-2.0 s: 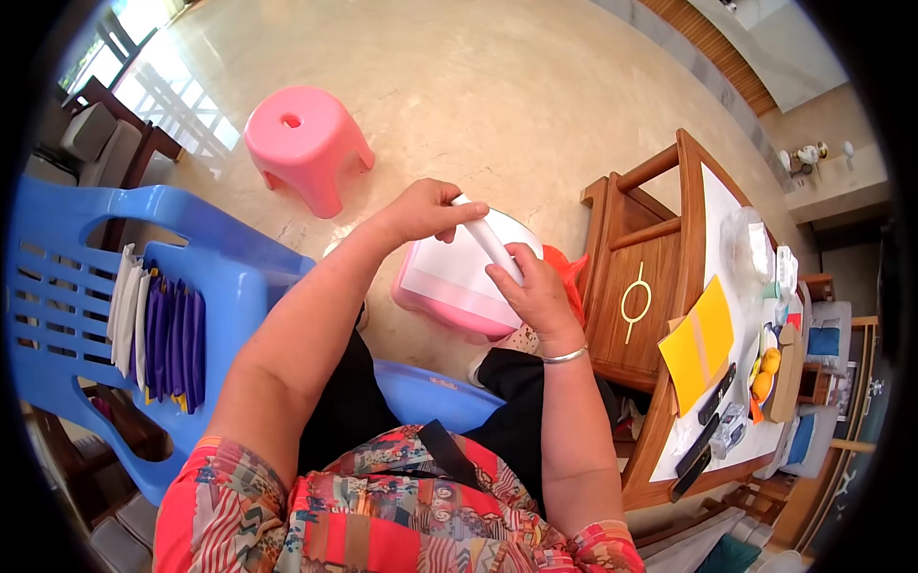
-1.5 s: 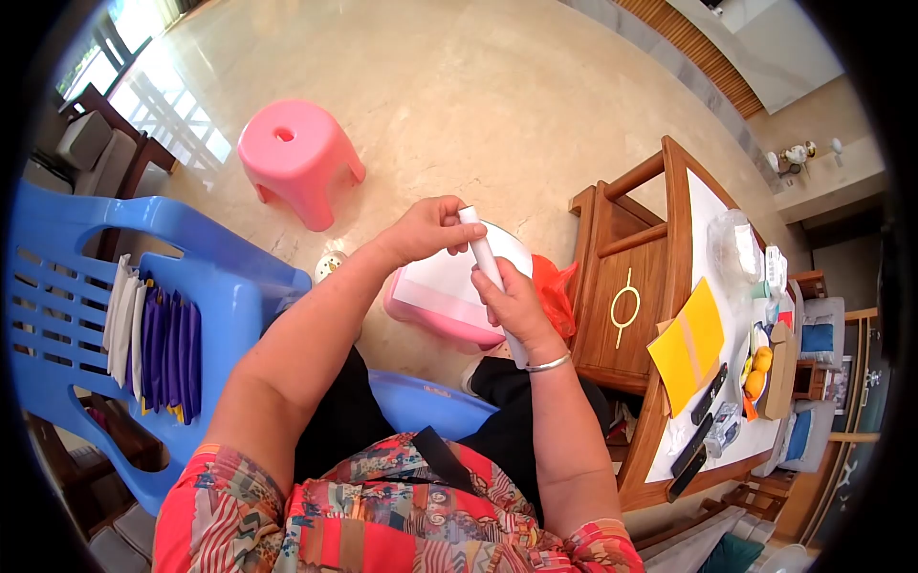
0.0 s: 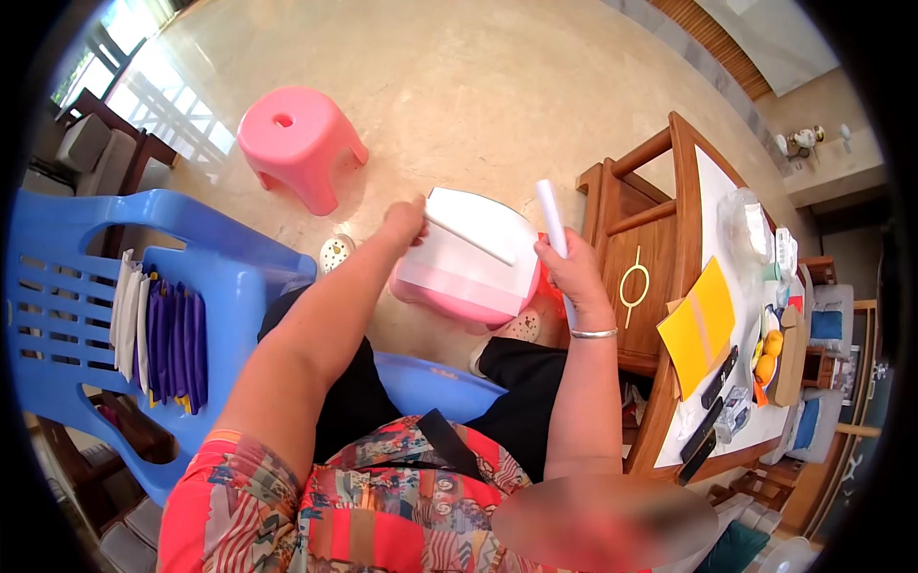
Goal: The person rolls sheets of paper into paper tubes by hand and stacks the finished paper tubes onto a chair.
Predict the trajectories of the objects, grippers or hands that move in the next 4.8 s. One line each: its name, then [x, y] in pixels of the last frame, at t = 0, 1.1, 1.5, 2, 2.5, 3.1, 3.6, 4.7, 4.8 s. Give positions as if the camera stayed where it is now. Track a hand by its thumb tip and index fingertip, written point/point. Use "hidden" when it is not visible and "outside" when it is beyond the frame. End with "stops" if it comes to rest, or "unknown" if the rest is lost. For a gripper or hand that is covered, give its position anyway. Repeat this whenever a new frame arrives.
white paper tube: [558, 249] [518, 229] [511, 231] [507, 238] [498, 288] [520, 262] [522, 240] [474, 200] [467, 164]
white rolling rod: [469, 238] [476, 250] [480, 257] stops
left hand: [422, 195]/[427, 218] [499, 212]/[508, 170] [481, 189]/[473, 188] [484, 207]/[477, 203] [485, 235]/[477, 230] [501, 211]/[510, 194] [506, 230]/[522, 211] [414, 134]/[415, 139] [381, 115]/[387, 124]
right hand: [537, 247]/[542, 246] [506, 235]/[518, 229] [515, 241]/[522, 232] [487, 258]/[505, 229] [468, 287]/[462, 281] [492, 244]/[490, 249] [488, 242]/[484, 236] [503, 256]/[509, 256] [523, 247]/[532, 246]

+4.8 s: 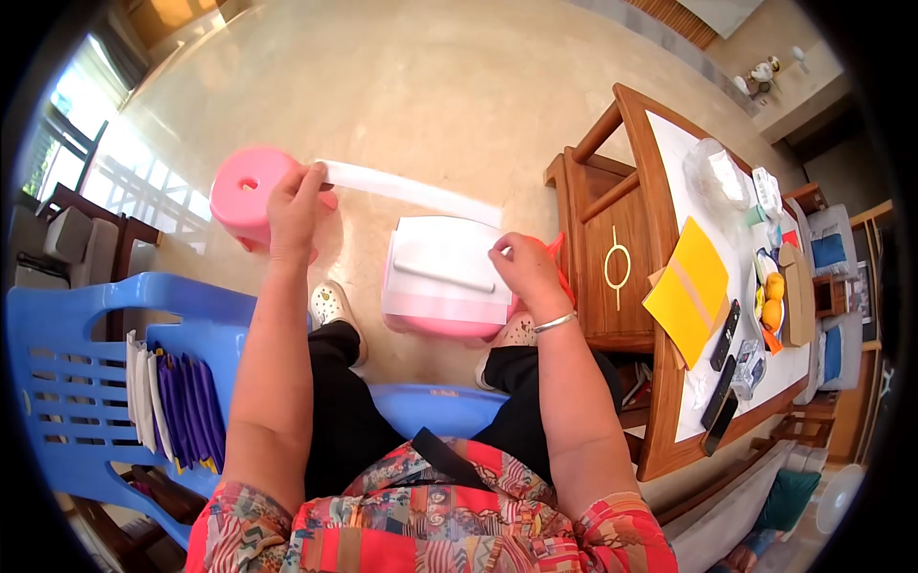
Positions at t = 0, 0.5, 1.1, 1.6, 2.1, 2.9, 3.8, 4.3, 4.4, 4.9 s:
white paper tube: [412, 192] [512, 241] [513, 251] [497, 247] [483, 255] [473, 256] [464, 268] [479, 249] [476, 250] [470, 260]
left hand: [321, 166]/[329, 173] [443, 255]/[444, 262] [465, 268]/[464, 274] [455, 258]/[481, 239] [459, 264]/[474, 240] [449, 251]/[458, 219] [434, 250]/[440, 243] [443, 246]/[458, 231] [444, 248]/[460, 229] [455, 258]/[449, 249]
right hand: [488, 256]/[498, 253] [477, 244]/[494, 209] [478, 238]/[487, 233] [453, 258]/[463, 255] [448, 267]/[451, 255] [439, 276]/[446, 267] [441, 290]/[448, 282] [445, 274]/[453, 267] [443, 275]/[450, 267] [440, 275]/[444, 268]

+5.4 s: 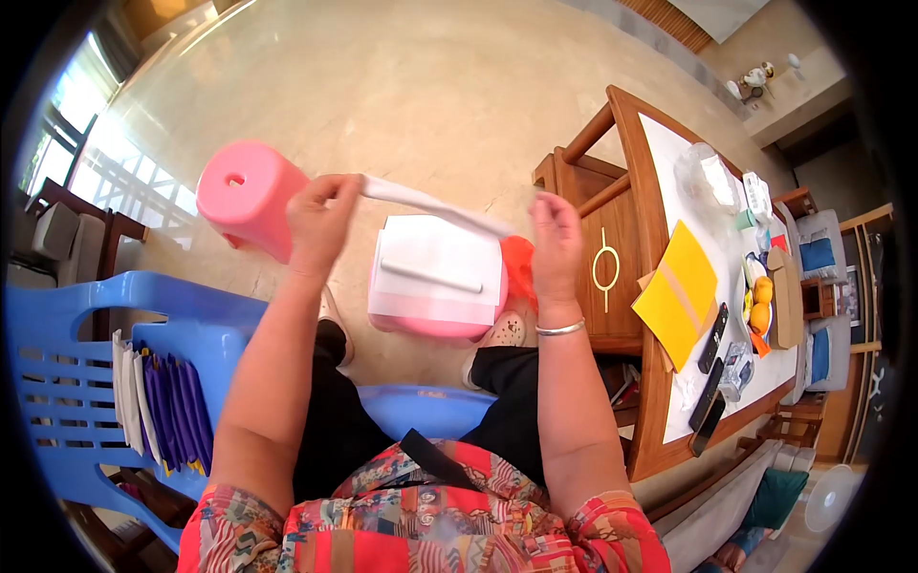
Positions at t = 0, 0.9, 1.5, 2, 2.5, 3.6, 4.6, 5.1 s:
white paper tube: [438, 206] [445, 196] [449, 184] [449, 188] [449, 188] [456, 211] [465, 159] [384, 190]
left hand: [354, 182]/[355, 184] [347, 177]/[350, 184] [349, 182]/[359, 173] [364, 188]/[360, 177] [353, 183]/[356, 178] [365, 217]/[369, 214] [362, 180]/[365, 165] [432, 219]/[432, 217]
right hand: [527, 210]/[534, 196] [517, 217]/[528, 211] [530, 214]/[535, 207] [532, 213]/[535, 208] [532, 212]/[535, 206] [536, 214]/[537, 208] [518, 219]/[519, 222] [438, 263]/[435, 262]

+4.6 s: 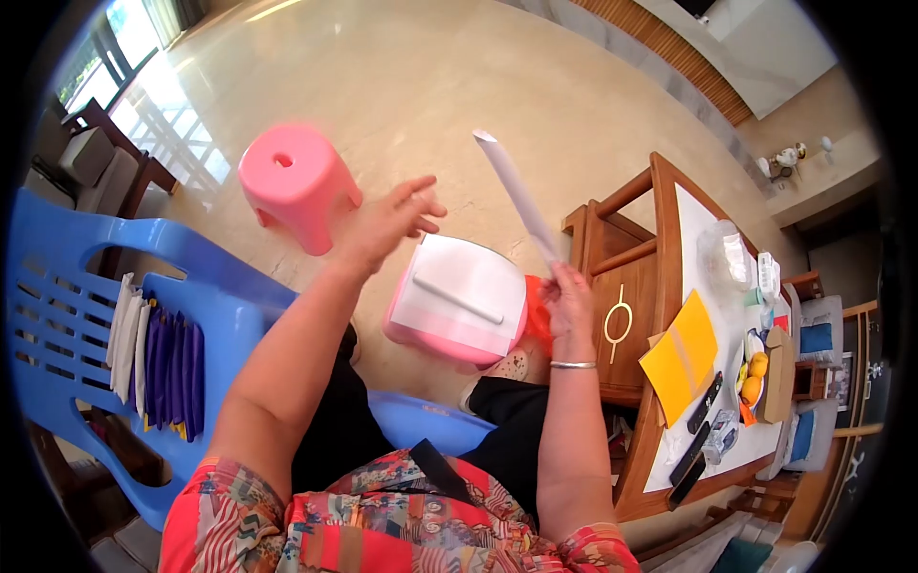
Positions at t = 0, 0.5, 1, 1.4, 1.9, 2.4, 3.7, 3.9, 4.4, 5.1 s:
white paper tube: [518, 198] [445, 210] [167, 236] [135, 342] [201, 372] hidden [205, 381] stops
white rolling rod: [459, 299] [459, 299] [459, 299] [459, 299] [459, 299] [459, 299] [429, 242] [452, 251] [455, 312] [436, 311]
left hand: [429, 197]/[430, 182] [484, 247]/[481, 246] [176, 271]/[173, 271] [141, 374]/[138, 374] [208, 403]/[193, 397] [220, 337]/[213, 325] [423, 260]/[418, 250] [439, 266]/[436, 253] [436, 312]/[442, 300] [403, 278]/[412, 271]
right hand: [554, 263]/[555, 266] [476, 288]/[472, 287] [485, 292]/[485, 294] [478, 311]/[481, 312] [472, 324]/[475, 324] [498, 298]/[500, 299] [460, 352]/[460, 348] [457, 351]/[460, 350] [462, 334]/[465, 338] [467, 314]/[470, 314]

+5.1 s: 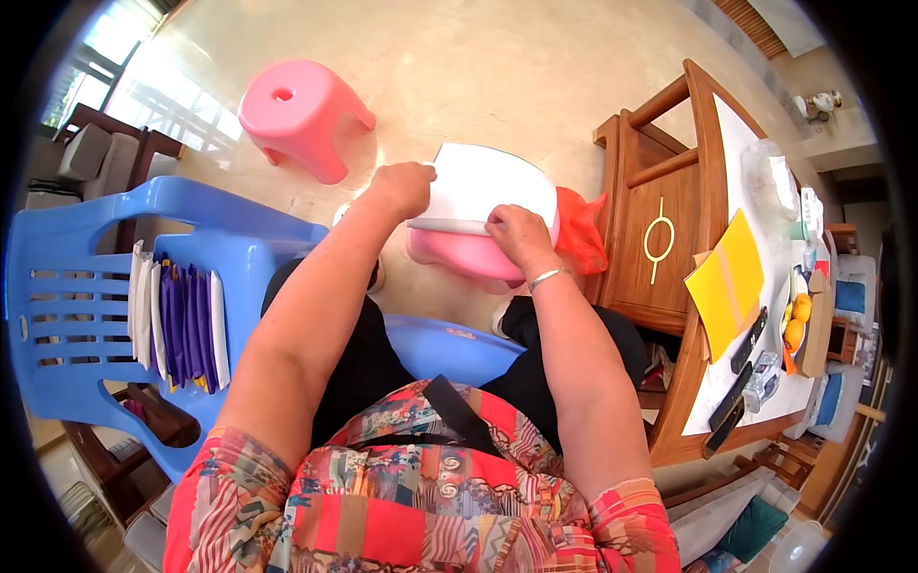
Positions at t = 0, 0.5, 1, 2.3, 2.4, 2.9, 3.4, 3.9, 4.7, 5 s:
left hand: [416, 190]/[426, 182] [445, 220]/[450, 219] [447, 228]/[449, 225] [445, 220]/[443, 218] [445, 217]/[443, 216] [430, 184]/[430, 178] [443, 229]/[448, 223] stops
right hand: [491, 226]/[495, 225] [490, 224]/[494, 222] [499, 220]/[504, 215] [498, 224]/[498, 226] [498, 224]/[499, 225] [501, 224]/[498, 227] [496, 220]/[502, 216] [495, 239]/[496, 228] [497, 248]/[502, 237] [494, 251]/[505, 241]

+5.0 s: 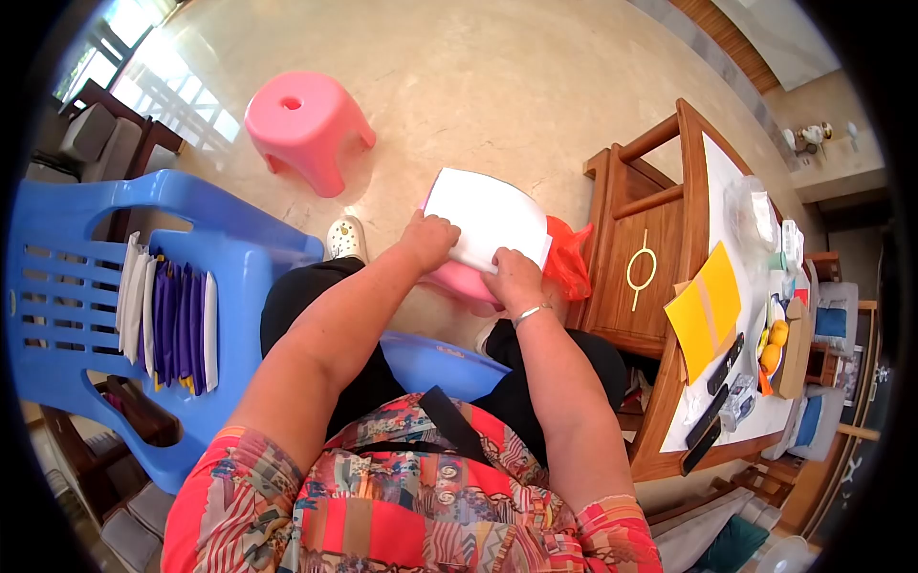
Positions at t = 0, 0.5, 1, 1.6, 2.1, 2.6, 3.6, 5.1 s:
white paper sheet: [483, 236] [481, 233] [482, 232] [481, 236] [478, 245] [478, 248] [483, 222] [484, 210]
left hand: [445, 248]/[449, 247] [447, 248]/[448, 239] [455, 233]/[451, 225] [447, 229]/[453, 219] [448, 232]/[453, 224] [453, 215]/[452, 200] [466, 192]/[458, 174] [464, 128]/[465, 146]
right hand: [486, 274]/[497, 265] [492, 265]/[499, 264] [493, 257]/[502, 252] [499, 250]/[504, 239] [501, 263]/[501, 256] [498, 243]/[494, 244] [502, 229]/[502, 223] [468, 242]/[468, 226]

